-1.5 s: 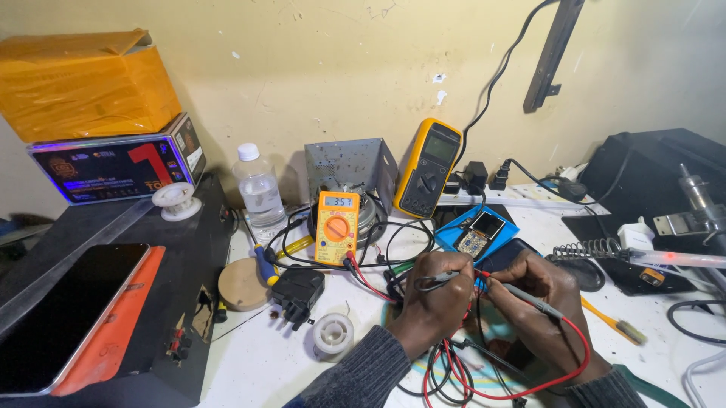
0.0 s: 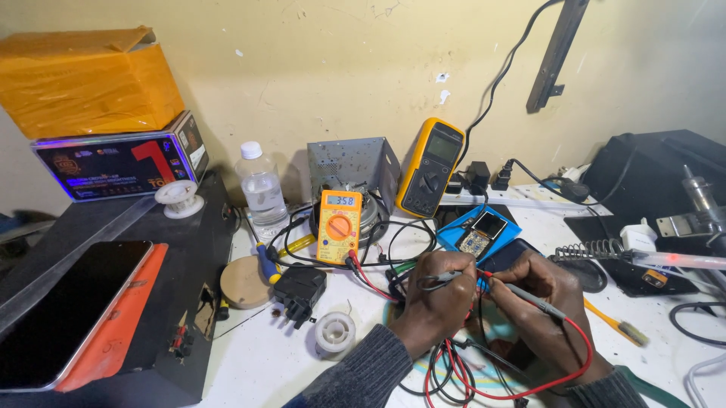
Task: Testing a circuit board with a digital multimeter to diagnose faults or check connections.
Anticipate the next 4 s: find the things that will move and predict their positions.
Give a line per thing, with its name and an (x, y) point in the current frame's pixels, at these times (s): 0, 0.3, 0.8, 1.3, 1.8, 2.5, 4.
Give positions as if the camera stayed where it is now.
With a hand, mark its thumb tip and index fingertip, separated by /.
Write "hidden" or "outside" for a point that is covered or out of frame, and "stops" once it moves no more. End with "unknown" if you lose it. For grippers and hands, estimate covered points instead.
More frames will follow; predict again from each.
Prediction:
grey multimeter probe with red lead: (526, 296) (526, 295) (527, 295) (526, 294) (545, 287) (543, 277) (530, 288)
right hand: (495, 282)/(506, 292) (496, 284)/(506, 293) (495, 283)/(506, 292) (494, 281)/(505, 292) (503, 270)/(504, 267) (509, 261)/(508, 270) (493, 279)/(501, 284)

